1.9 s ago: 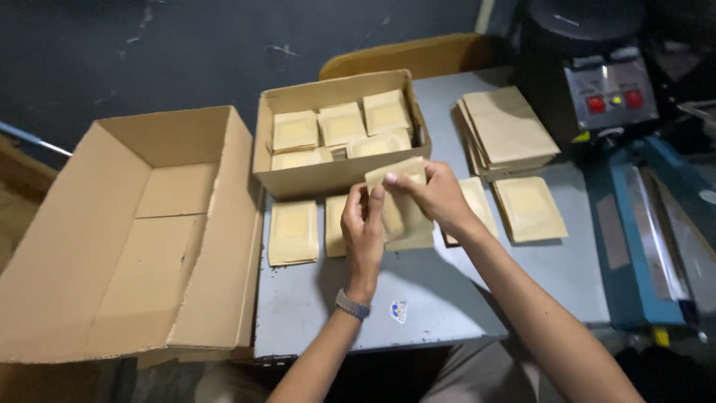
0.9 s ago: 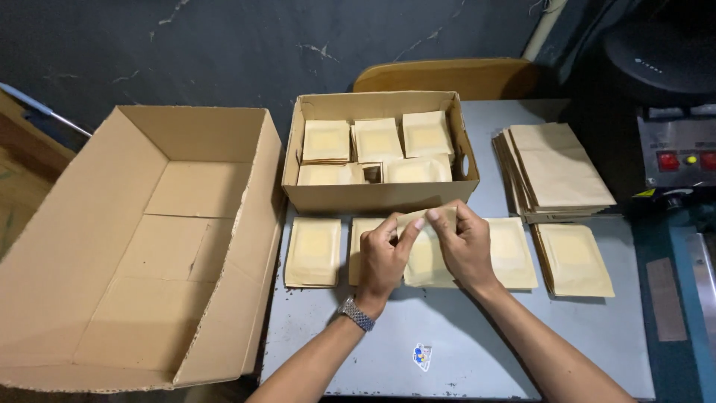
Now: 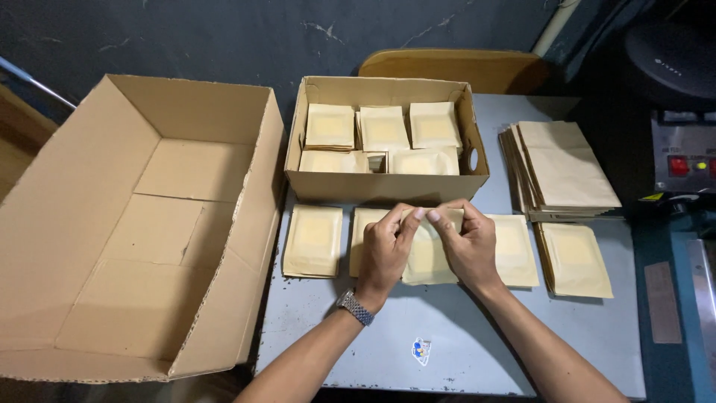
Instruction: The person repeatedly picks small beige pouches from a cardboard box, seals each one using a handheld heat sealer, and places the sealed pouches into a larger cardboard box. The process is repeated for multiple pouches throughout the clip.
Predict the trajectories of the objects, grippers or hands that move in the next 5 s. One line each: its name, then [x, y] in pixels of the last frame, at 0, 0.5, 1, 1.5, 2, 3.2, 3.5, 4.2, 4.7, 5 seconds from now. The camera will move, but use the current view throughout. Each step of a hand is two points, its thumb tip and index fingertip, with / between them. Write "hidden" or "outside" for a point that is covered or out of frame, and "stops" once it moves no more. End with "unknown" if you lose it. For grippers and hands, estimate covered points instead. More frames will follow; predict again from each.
small beige pouch: [428, 245] [425, 239] [405, 262] [421, 254] [419, 238] [401, 220] [426, 194] [431, 178] [430, 182] [455, 205]
left hand: [418, 208]/[423, 224] [399, 199]/[407, 223] [429, 212]/[430, 221] [430, 216]/[423, 228] [407, 205]/[408, 210] [371, 190]/[380, 200] [419, 211]/[412, 203] [412, 209]/[409, 226] [410, 207]/[413, 232] [434, 224]/[432, 252]
right hand: [429, 209]/[434, 217] [457, 198]/[447, 222] [424, 239]/[423, 229] [427, 234]/[435, 234] [446, 212]/[447, 213] [420, 227]/[419, 244] [451, 200]/[441, 211] [436, 212]/[442, 196] [444, 204]/[440, 203] [485, 185]/[459, 196]

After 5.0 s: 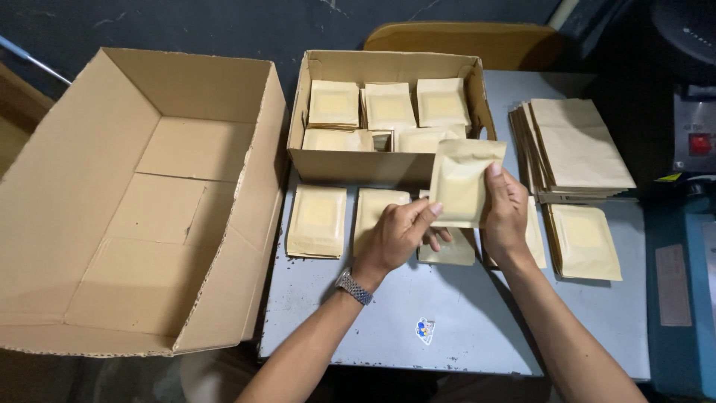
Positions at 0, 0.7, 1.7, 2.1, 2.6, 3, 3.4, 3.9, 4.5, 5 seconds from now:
small beige pouch: [463, 184] [416, 197] [436, 221] [435, 210] [449, 177] [438, 154] [451, 162] [568, 118] [526, 134] [405, 197]
left hand: [442, 203]/[438, 232] [387, 176]/[393, 207] [413, 181]/[410, 209] [418, 187]/[413, 201] [437, 202]/[429, 196] [420, 190]/[407, 171] [430, 198]/[422, 173] [431, 197]/[426, 174] [378, 167]/[377, 153] [295, 202]/[304, 182]
right hand: [496, 163]/[468, 175] [428, 215]/[433, 201] [441, 198]/[431, 184] [448, 188]/[451, 166] [453, 185]/[460, 158] [449, 193]/[452, 163] [460, 180]/[462, 156] [569, 141]/[581, 124] [530, 154]/[539, 133] [426, 202]/[417, 179]

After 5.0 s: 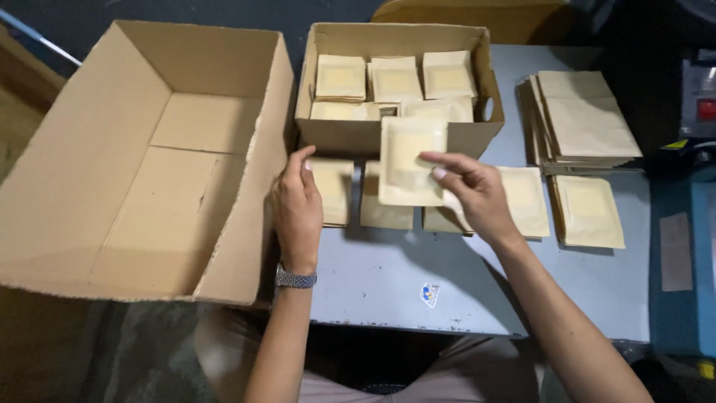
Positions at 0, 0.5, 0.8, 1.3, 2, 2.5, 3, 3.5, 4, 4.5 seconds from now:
small beige pouch: [412, 161] [337, 184] [334, 186] [333, 188] [335, 188] [312, 191] stops
small beige pouch: [439, 110] [439, 110] [439, 110] [439, 110] [439, 110] [439, 110] [427, 108] [435, 71] [385, 165] [392, 174]
left hand: [305, 166]/[314, 148] [295, 188]/[302, 163] [296, 189]/[301, 165] [309, 194]/[305, 170] [320, 182]/[316, 160] [347, 146]/[345, 117] [348, 155]/[342, 120] [349, 148]/[339, 122] [355, 150]/[358, 154] [349, 156]/[363, 167]
right hand: [432, 165]/[424, 144] [339, 196]/[336, 173] [336, 198]/[342, 164] [336, 222]/[328, 187] [358, 185]/[351, 158] [437, 107]/[423, 86] [425, 107]/[416, 91] [443, 41]/[442, 48] [423, 124]/[414, 145] [432, 141]/[425, 162]

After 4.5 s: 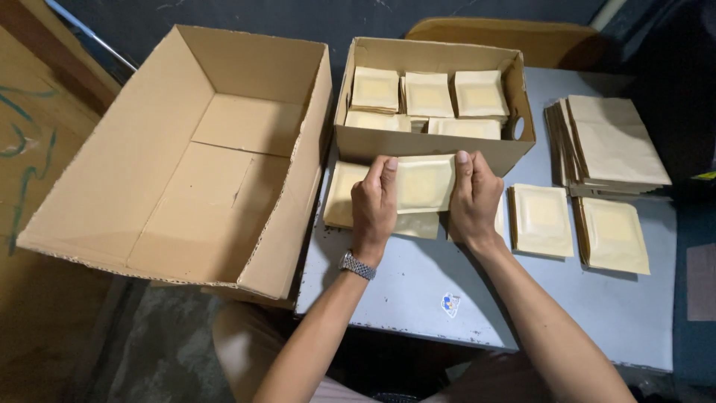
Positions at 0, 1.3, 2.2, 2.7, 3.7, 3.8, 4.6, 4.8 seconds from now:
small beige pouch: [425, 184] [638, 298] outside outside outside stops
left hand: [389, 164]/[400, 176] [594, 269]/[574, 261] outside/[695, 266] outside/[705, 267] [689, 271]/outside [692, 271]/outside [687, 270]/outside [687, 272]/outside
right hand: [467, 155]/[457, 175] [658, 317]/[629, 335] outside outside outside outside outside outside

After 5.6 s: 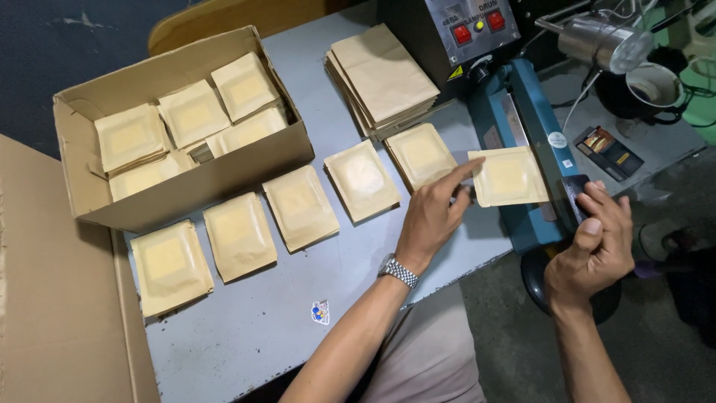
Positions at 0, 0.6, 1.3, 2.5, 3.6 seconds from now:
small beige pouch: [508, 177] [494, 159] [511, 166] [507, 159] [505, 162]
teal heat sealer arm: [552, 142] [570, 125] [569, 124] [556, 142] [553, 144]
left hand: [463, 189]/[479, 160] [465, 177]/[456, 162] [492, 188]/[488, 169] [481, 180]/[478, 147] [475, 180]/[472, 149]
right hand: [595, 222]/[579, 199] [635, 190]/[616, 173] [636, 182]/[607, 172] [597, 219]/[578, 200] [596, 222]/[579, 201]

